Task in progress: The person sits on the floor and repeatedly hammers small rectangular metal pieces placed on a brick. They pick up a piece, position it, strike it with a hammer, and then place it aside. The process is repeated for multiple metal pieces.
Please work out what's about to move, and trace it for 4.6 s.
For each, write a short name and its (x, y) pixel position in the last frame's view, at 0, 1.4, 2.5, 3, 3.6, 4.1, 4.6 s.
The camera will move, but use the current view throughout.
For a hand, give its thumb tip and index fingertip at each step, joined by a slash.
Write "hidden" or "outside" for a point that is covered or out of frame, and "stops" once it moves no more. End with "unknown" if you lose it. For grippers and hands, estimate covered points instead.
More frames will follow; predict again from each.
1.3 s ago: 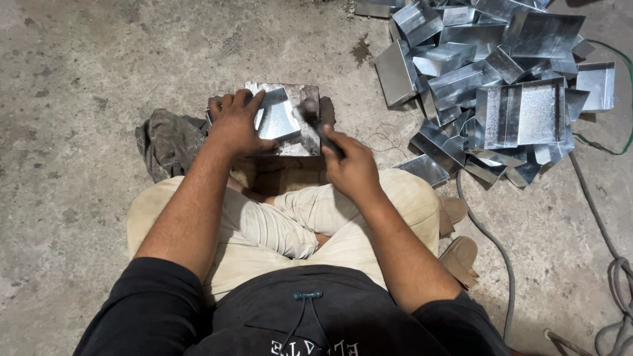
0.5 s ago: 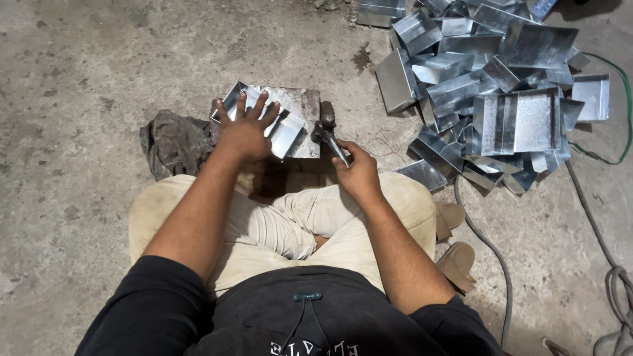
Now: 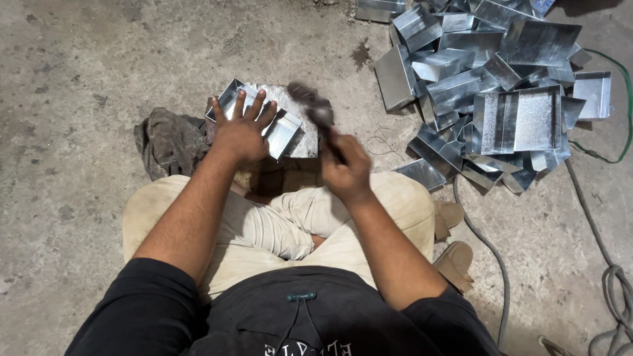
ball-peen hammer: (324, 126) (347, 158) (351, 155) (441, 101) (362, 156) (363, 158) (334, 126)
small rectangular sheet-metal tray: (255, 119) (258, 123) (273, 128) (254, 143) (277, 119) (274, 137) (270, 136)
left hand: (259, 144)/(274, 102) (237, 123)/(228, 116) (282, 163)/(281, 100) (263, 130)/(240, 116) (288, 147)/(252, 78) (261, 125)/(253, 111) (255, 124)/(254, 113)
right hand: (324, 143)/(327, 133) (339, 148)/(349, 141) (343, 147)/(352, 140) (415, 135)/(425, 128) (356, 153)/(359, 142) (355, 155)/(361, 143) (333, 134)/(338, 116)

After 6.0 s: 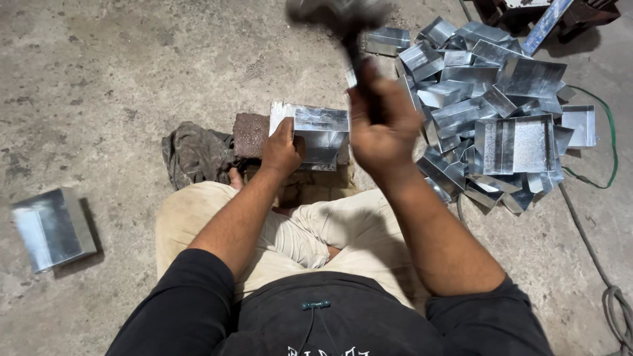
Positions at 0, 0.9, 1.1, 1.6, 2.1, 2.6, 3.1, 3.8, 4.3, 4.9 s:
ball-peen hammer: (358, 64) (369, 177) (360, 180) (356, 173) (357, 175) (359, 177) (361, 176) (393, 159) (426, 121) (366, 137)
small rectangular sheet-metal tray: (319, 133) (310, 154) (270, 169) (249, 144) (267, 114) (289, 123) (288, 129) (312, 140) (289, 139) (284, 138)
left hand: (299, 140)/(292, 120) (297, 139)/(290, 124) (283, 157)/(297, 148) (237, 131)/(208, 109) (255, 109)/(254, 102) (282, 116)/(280, 115) (280, 125)/(274, 121) (294, 134)/(291, 125) (293, 138)/(304, 125) (290, 135)/(301, 123)
right hand: (348, 98)/(354, 72) (362, 172)/(365, 172) (352, 171)/(355, 171) (349, 166)/(349, 162) (349, 167)/(350, 162) (353, 167)/(354, 162) (355, 166)/(356, 161) (384, 170)/(398, 148) (413, 132)/(438, 104) (365, 148)/(371, 127)

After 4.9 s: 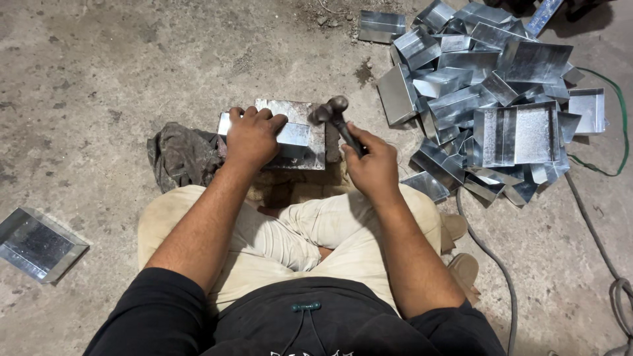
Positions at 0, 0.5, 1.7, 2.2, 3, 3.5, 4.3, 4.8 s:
ball-peen hammer: (345, 133) (361, 126) (340, 149) (339, 152) (334, 112) (341, 133) (328, 157) (338, 159)
left hand: (270, 134)/(282, 121) (270, 132)/(282, 123) (262, 132)/(272, 126) (284, 138)/(270, 109) (280, 129)/(265, 106) (279, 128)/(264, 99) (279, 133)/(260, 96) (283, 136)/(254, 102)
right hand: (344, 146)/(350, 124) (351, 138)/(363, 114) (336, 160)/(341, 137) (338, 164)/(341, 143) (338, 131)/(339, 110) (343, 150)/(348, 132) (329, 168)/(331, 150) (338, 169)/(341, 150)

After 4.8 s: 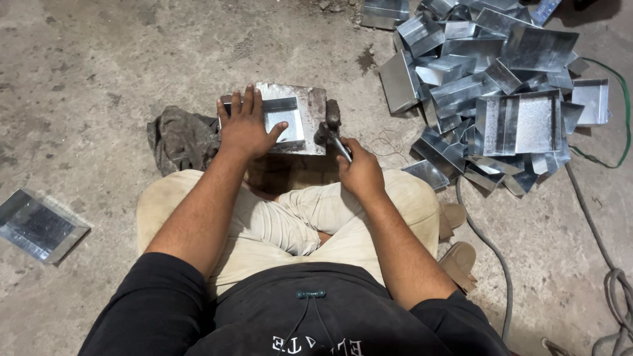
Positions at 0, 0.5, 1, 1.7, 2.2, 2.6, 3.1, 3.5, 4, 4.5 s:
ball-peen hammer: (339, 147) (346, 156) (420, 106) (345, 131) (345, 147) (349, 146) (348, 144) (344, 120) (316, 109) (316, 111)
small rectangular sheet-metal tray: (262, 123) (264, 124) (255, 137) (253, 139) (273, 138) (275, 127) (279, 136) (278, 147) (275, 144) (278, 134)
left hand: (284, 124)/(255, 88) (271, 157)/(260, 98) (251, 129)/(233, 109) (247, 131)/(232, 108) (271, 135)/(253, 108) (256, 118)/(255, 111) (270, 131)/(237, 89) (274, 148)/(228, 99) (273, 147)/(229, 100) (265, 122)/(256, 117)
right hand: (340, 157)/(342, 138) (352, 183)/(359, 173) (386, 155)/(397, 135) (350, 168)/(357, 141) (349, 174)/(349, 158) (351, 176)/(354, 158) (350, 173)/(357, 154) (335, 155)/(344, 133) (319, 147)/(327, 125) (325, 145)/(332, 123)

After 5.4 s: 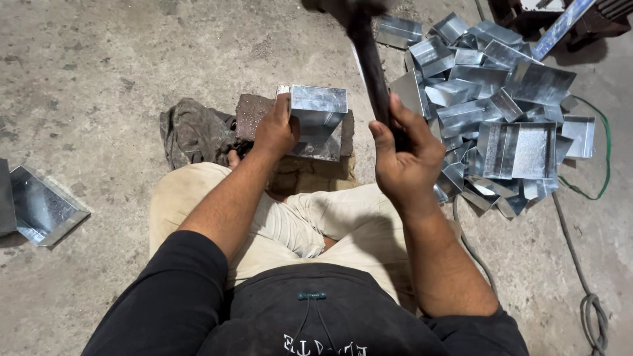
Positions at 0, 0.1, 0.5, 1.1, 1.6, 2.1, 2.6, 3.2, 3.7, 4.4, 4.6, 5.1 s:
ball-peen hammer: (371, 64) (355, 84) (338, 94) (336, 107) (384, 159) (369, 173) (339, 156) (333, 153) (331, 151) (339, 162) (339, 162) (342, 172)
small rectangular sheet-metal tray: (316, 116) (317, 115) (314, 116) (312, 114) (305, 115) (302, 120) (277, 99) (272, 102) (262, 101) (532, 76) (577, 99) hidden
left hand: (293, 120)/(286, 97) (293, 121)/(286, 99) (292, 122)/(285, 101) (290, 120)/(285, 98) (284, 118)/(280, 94) (285, 113)/(277, 90) (261, 102)/(246, 87) (257, 102)/(245, 88) (246, 100)/(239, 94) (296, 109)/(300, 115) (295, 115)/(295, 112) (250, 109)/(249, 99)
right hand: (374, 125)/(390, 100) (358, 130)/(368, 106) (350, 138)/(357, 115) (345, 143)/(352, 124) (374, 159)/(373, 160) (365, 163)/(365, 159) (335, 174)/(348, 145) (327, 168)/(337, 148) (322, 159)/(334, 138) (512, 102)/(539, 82) (451, 112)/(484, 96) (338, 173)/(345, 157)

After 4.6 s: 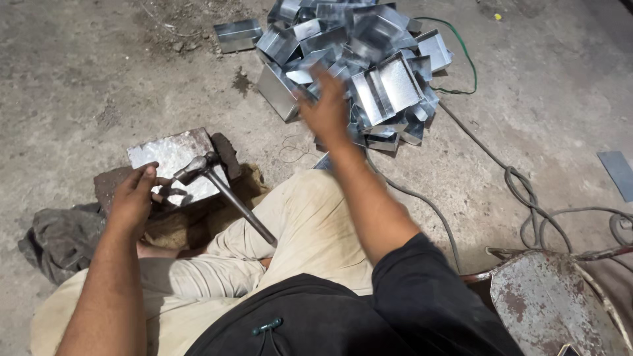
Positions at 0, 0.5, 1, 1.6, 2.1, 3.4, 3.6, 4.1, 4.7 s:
ball-peen hammer: (224, 190) (235, 195) (210, 214) (201, 213) (201, 213) (244, 197) (253, 202) (206, 167) (197, 185)
small rectangular sheet-metal tray: outside outside outside outside outside (147, 166) (154, 171) (144, 175) (142, 179)
left hand: (153, 170)/(158, 165) (101, 190)/(98, 179) outside (24, 346)/outside (13, 320)/(8, 325) (169, 197)/(129, 144) (178, 199)/(139, 150) (173, 202)/(137, 150) (174, 206)/(140, 153)
right hand: (292, 93)/(307, 66) (235, 196)/(234, 179) (192, 203)/(183, 183) (59, 342)/(32, 331) (127, 234)/(118, 216) (229, 197)/(230, 175) (237, 195)/(241, 175) (218, 179)/(220, 166) (219, 188)/(212, 165)

